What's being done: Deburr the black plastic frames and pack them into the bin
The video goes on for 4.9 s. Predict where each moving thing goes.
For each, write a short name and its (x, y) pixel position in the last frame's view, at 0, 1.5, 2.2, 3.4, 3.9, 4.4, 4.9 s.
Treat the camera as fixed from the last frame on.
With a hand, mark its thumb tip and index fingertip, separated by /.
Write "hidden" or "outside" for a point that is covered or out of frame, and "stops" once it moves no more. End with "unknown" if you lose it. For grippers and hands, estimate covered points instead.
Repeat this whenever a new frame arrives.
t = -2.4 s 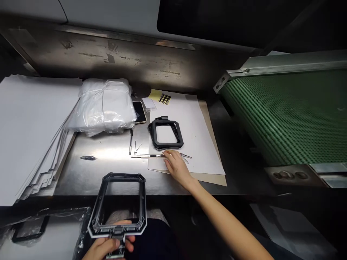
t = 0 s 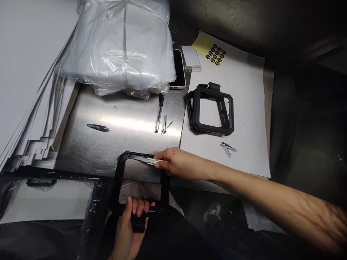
cream-handled craft knife: (162, 164) (173, 143) stops
right hand: (158, 164)/(161, 171) (132, 160)/(129, 161) (139, 163)/(139, 162) (149, 165)/(148, 165) (137, 159)/(140, 160) (166, 190)/(171, 193) (140, 159)/(142, 160)

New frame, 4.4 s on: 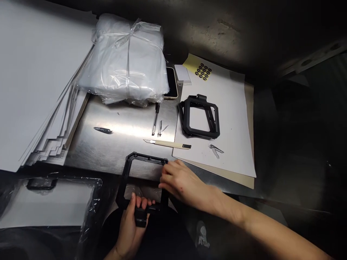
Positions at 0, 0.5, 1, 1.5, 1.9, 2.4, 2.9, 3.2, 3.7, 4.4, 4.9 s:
cream-handled craft knife: (168, 144) (168, 144) (168, 144) (164, 149) (162, 166) (162, 167) (161, 177) (168, 146) (173, 144) stops
right hand: (160, 182)/(165, 185) (139, 158)/(141, 159) (149, 164)/(151, 165) (167, 154)/(163, 147) (169, 168)/(157, 159) (164, 167)/(164, 173) (154, 171)/(156, 180) (168, 150)/(164, 147) (140, 159)/(138, 159) stops

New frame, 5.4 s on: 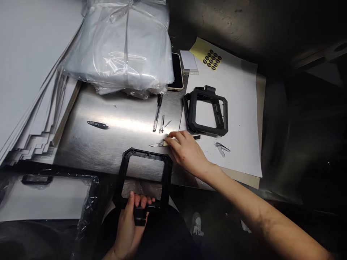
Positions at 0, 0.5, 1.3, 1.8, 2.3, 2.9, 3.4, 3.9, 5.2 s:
cream-handled craft knife: (176, 142) (173, 160) (172, 157) (173, 158) (179, 163) (170, 154) (171, 155) (173, 142) (169, 169)
right hand: (171, 146)/(165, 140) (164, 160)/(153, 154) (157, 157)/(150, 154) (157, 158)/(152, 158) (168, 161)/(158, 164) (159, 154)/(161, 159) (156, 155)/(159, 160) (167, 142)/(161, 136) (166, 173)/(151, 159)

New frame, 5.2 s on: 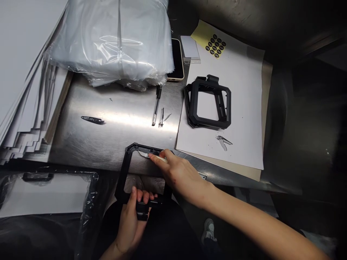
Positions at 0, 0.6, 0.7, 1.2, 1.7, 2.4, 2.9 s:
cream-handled craft knife: (169, 164) (169, 164) (169, 164) (168, 164) (167, 163) (182, 137) (182, 137)
right hand: (166, 169)/(150, 154) (164, 168)/(148, 155) (165, 168)/(149, 155) (163, 167)/(148, 154) (158, 166)/(147, 155) (152, 146)/(148, 145) (136, 149)/(135, 150)

